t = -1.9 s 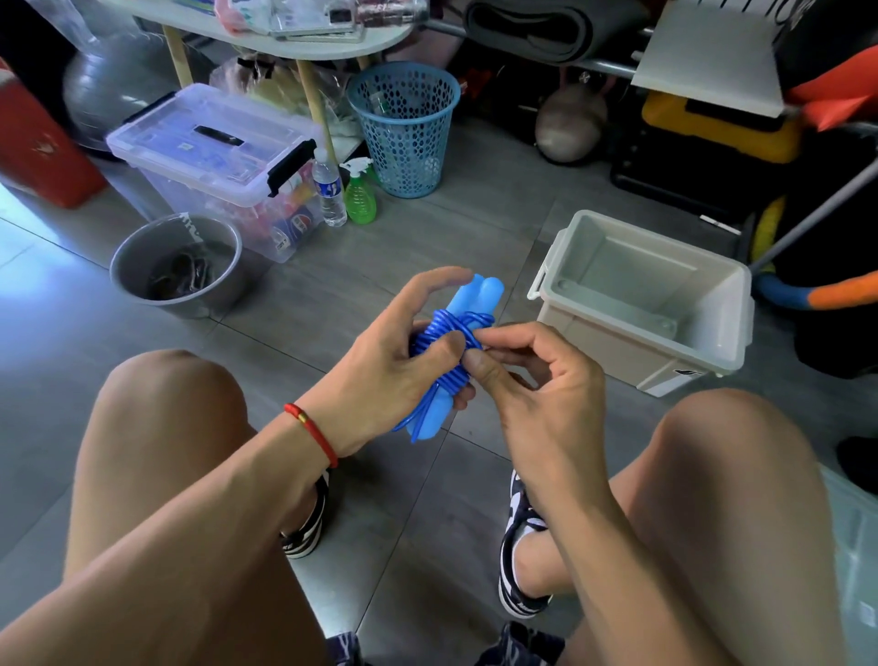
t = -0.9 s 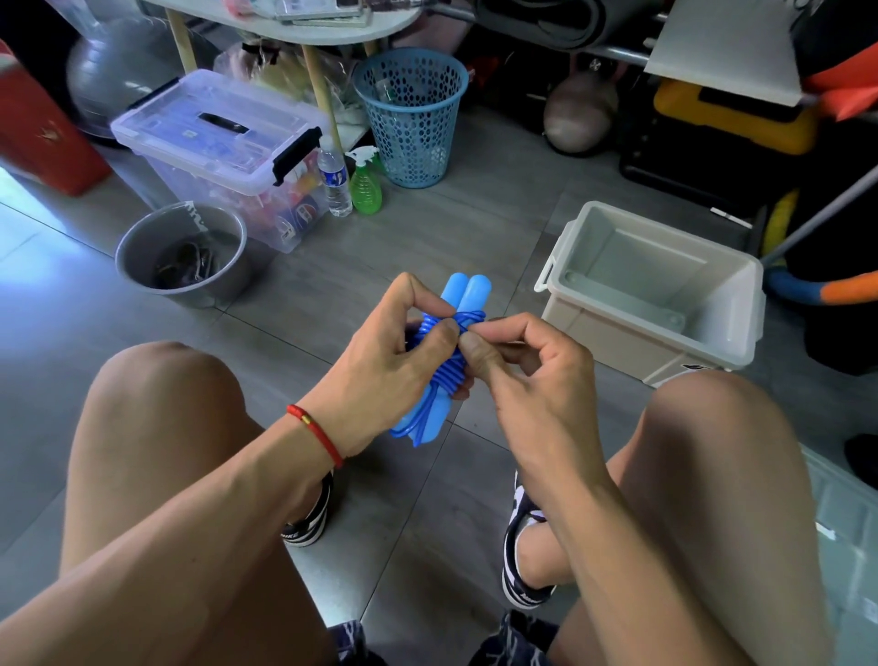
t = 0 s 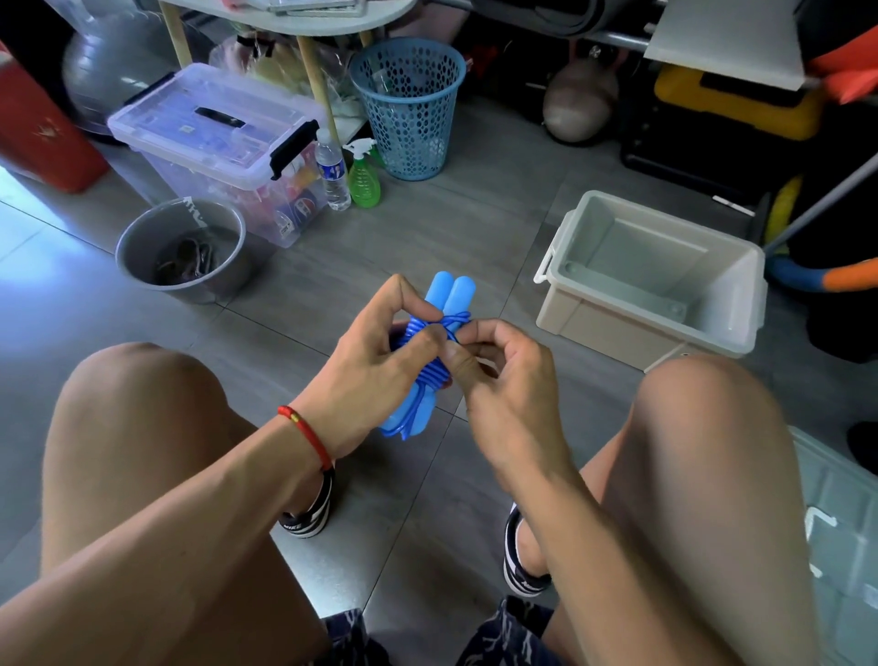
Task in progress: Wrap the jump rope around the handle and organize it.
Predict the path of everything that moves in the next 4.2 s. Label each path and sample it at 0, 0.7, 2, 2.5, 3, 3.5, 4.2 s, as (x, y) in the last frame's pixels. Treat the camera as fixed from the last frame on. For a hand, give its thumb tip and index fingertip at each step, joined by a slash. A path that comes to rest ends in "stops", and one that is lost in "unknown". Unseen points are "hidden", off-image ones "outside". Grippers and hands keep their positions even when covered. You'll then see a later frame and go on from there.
blue jump rope: (431, 353) (424, 375) (433, 376) (435, 371) (432, 364) (448, 353) (448, 356)
left hand: (438, 331)/(427, 327) (421, 345)/(441, 336) (438, 357)/(451, 338) (447, 353)/(449, 341) (436, 346)/(438, 338) (453, 358)/(459, 345) (462, 364)/(445, 318)
right hand: (442, 335)/(451, 337) (449, 347)/(457, 349) (457, 363)/(467, 334) (456, 360)/(469, 343) (457, 359)/(474, 355) (460, 349)/(461, 341) (477, 353)/(476, 362)

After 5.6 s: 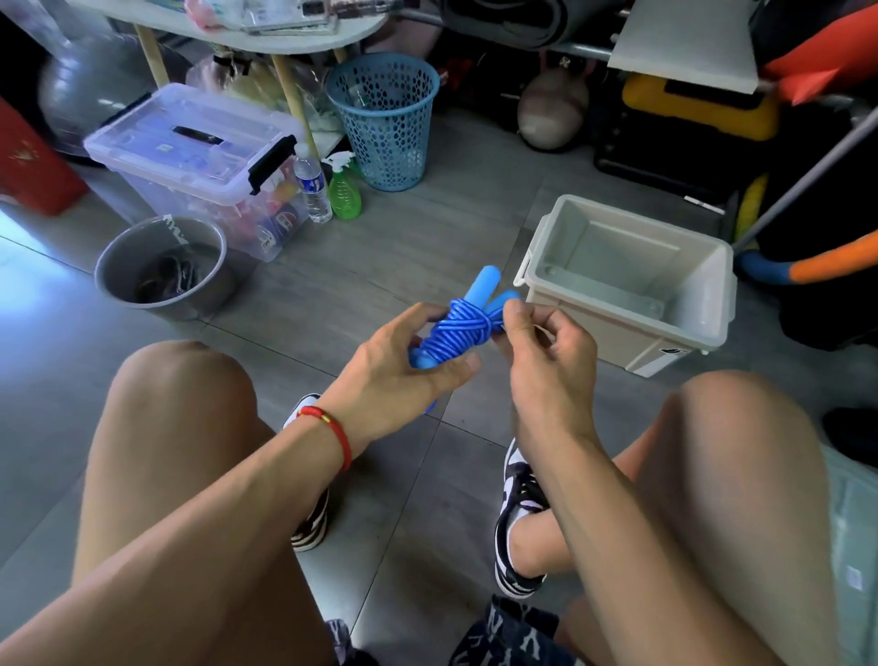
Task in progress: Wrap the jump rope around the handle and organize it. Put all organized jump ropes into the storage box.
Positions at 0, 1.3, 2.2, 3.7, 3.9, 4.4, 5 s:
blue jump rope: (458, 330) (564, 282) stops
bunch of green, orange and pink jump ropes: hidden (640, 539) (640, 539) (666, 492) (687, 460) (646, 272) (618, 300)
left hand: (479, 353)/(467, 316) (544, 314)/(555, 259) (624, 440)/(686, 428) (676, 483)/(652, 442) (684, 456)/(664, 408) (653, 277)/(643, 275) (594, 279)/(605, 267)
right hand: (514, 300)/(506, 316) (567, 288)/(572, 289) (698, 525)/(721, 565) (700, 466)/(696, 477) (736, 440)/(734, 444) (667, 261)/(685, 254) (653, 272)/(662, 265)

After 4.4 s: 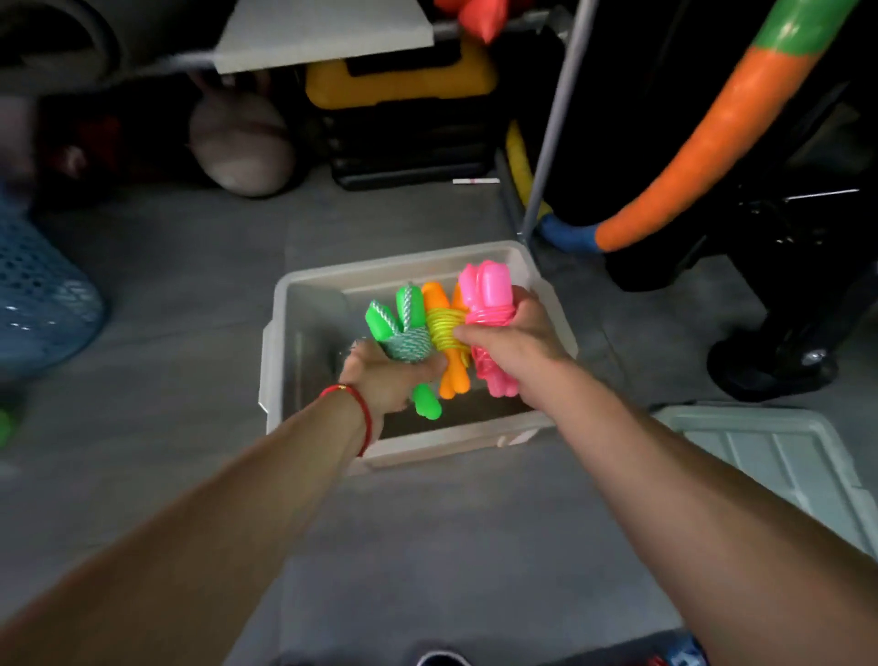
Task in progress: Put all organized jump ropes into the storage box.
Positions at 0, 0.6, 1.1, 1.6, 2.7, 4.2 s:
bunch of green, orange and pink jump ropes: (446, 332) (439, 367) (435, 374) stops
bunch of blue-red and pink striped jump ropes: (675, 651) (675, 651) (675, 651) outside (436, 357) (379, 426)
gray-green box lid with white handle: (775, 467) (775, 467) (775, 467) (775, 467) (775, 467) (472, 335)
left hand: (450, 363)/(437, 364) (386, 378)/(393, 349) (581, 660)/(593, 605) (436, 583)/(445, 540) (354, 451)/(349, 418) (250, 461)/(271, 466)
right hand: (454, 332)/(472, 305) (453, 329)/(461, 309) outside outside (427, 354)/(444, 323) (540, 476)/(523, 435)

